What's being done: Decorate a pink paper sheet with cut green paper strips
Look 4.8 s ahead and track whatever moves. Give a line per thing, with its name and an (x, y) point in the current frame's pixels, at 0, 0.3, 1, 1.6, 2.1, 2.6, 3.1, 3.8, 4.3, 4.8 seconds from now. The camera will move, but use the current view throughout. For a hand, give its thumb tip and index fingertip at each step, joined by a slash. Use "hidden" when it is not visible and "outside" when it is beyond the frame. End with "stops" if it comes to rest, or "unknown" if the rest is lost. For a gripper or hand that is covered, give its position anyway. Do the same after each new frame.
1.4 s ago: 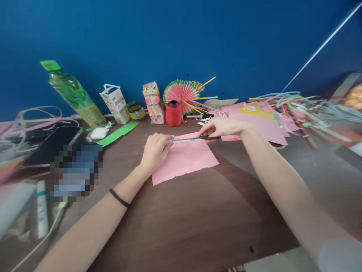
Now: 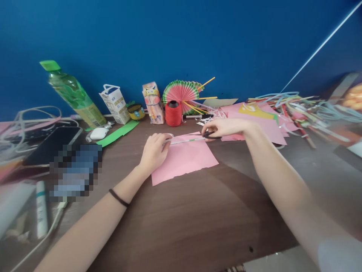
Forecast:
black-handled scissors: (204, 136) (213, 126) (217, 131) stops
white double-sided tape roll: (169, 138) (166, 135) (163, 127) (169, 135) (170, 135) (168, 133) (165, 131) stops
left hand: (168, 142)/(172, 140) (164, 139)/(167, 133) (167, 132)/(165, 128) (171, 133)/(167, 135) (173, 134)/(170, 134) (175, 138)/(168, 133) (175, 137)/(166, 131) (173, 137)/(166, 129) (172, 136)/(167, 127) (173, 139)/(166, 123)
right hand: (206, 140)/(203, 138) (217, 132)/(214, 128) (187, 132)/(174, 128) (179, 137)/(166, 136) (179, 138)/(177, 137) (178, 135)/(174, 139) (176, 139)/(172, 143) stops

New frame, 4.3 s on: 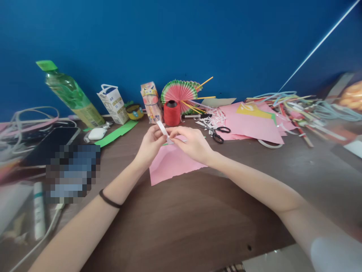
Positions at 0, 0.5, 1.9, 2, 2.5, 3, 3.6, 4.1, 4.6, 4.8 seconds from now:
white double-sided tape roll: (162, 130) (162, 131) (172, 134) (171, 134) (153, 122) (143, 138) stops
left hand: (170, 136)/(165, 127) (171, 139)/(164, 123) (170, 137)/(173, 135) (170, 137)/(173, 134) (151, 129)/(155, 124) (164, 147)/(165, 146) (165, 153)/(168, 152) (166, 153)/(166, 151) (163, 154)/(166, 152) (166, 153)/(168, 153)
right hand: (172, 139)/(171, 142) (175, 138)/(173, 141) (177, 128)/(182, 126) (177, 128)/(182, 126) (176, 132)/(180, 130) (177, 133)/(180, 131) (177, 137)/(178, 131) (179, 148)/(168, 138) (178, 145)/(170, 134) (181, 139)/(174, 128)

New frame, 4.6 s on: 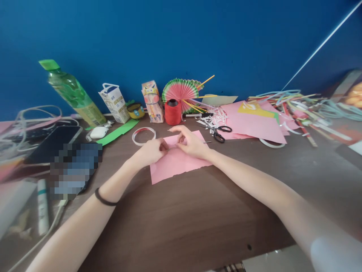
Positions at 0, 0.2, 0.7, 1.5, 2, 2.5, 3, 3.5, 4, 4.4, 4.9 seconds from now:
thin green paper strip: (176, 147) (175, 141) (178, 139) (172, 142) stops
left hand: (164, 152)/(167, 151) (167, 152)/(169, 152) (169, 149)/(172, 148) (173, 148)/(175, 146) (172, 145)/(176, 139) stops
right hand: (178, 144)/(171, 132) (182, 138)/(175, 126) (181, 142)/(170, 134) (175, 137)/(179, 129) (173, 140)/(176, 132) (172, 147)/(173, 140) stops

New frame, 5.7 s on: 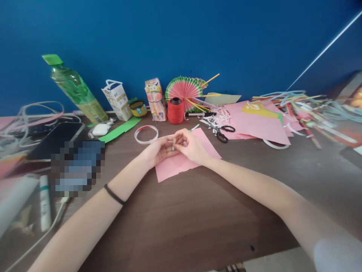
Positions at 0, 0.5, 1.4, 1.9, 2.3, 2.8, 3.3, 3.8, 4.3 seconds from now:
left hand: (172, 146)/(179, 138) (174, 149)/(178, 138) (177, 151)/(182, 139) (177, 152)/(182, 138) (177, 152)/(182, 136) (176, 153)/(181, 139) (179, 147)/(181, 144) stops
right hand: (175, 146)/(175, 139) (175, 146)/(175, 140) (177, 141)/(176, 142) (178, 140)/(177, 142) (178, 141)/(177, 142) (178, 139)/(176, 139) (179, 140)/(176, 139) (179, 140)/(176, 139) (183, 139)/(178, 132)

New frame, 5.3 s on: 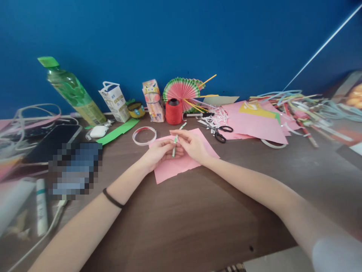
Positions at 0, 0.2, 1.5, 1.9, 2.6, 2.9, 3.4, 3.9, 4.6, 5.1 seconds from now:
thin green paper strip: (176, 141) (176, 140) (179, 141) (179, 140) (178, 140) (176, 137) (178, 138) (183, 136) (181, 132) (180, 132)
right hand: (180, 140)/(170, 134) (181, 139)/(171, 132) (177, 138)/(174, 139) (179, 136)/(175, 137) (176, 143)/(173, 146) (177, 142)/(174, 146) (177, 143)/(177, 147) (178, 145)/(178, 149) (179, 142)/(178, 145) (180, 136)/(181, 136)

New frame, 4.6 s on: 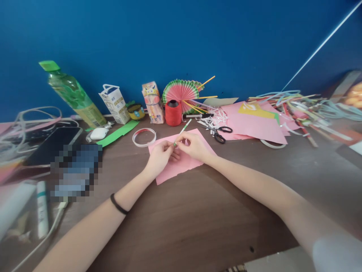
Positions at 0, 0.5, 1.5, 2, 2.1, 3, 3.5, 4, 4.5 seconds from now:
thin green paper strip: (181, 133) (179, 134) (178, 137) (177, 141) (175, 141) stops
white tape backing strip: hidden hidden hidden (183, 131) (183, 130) (204, 113) (213, 112) hidden hidden
right hand: (179, 143)/(178, 146) (179, 137)/(181, 137) (178, 140)/(178, 140) (187, 126)/(188, 128) (187, 126)/(187, 129) (207, 111)/(207, 113) (218, 113)/(214, 114) (178, 138)/(177, 140) (179, 143)/(178, 147)

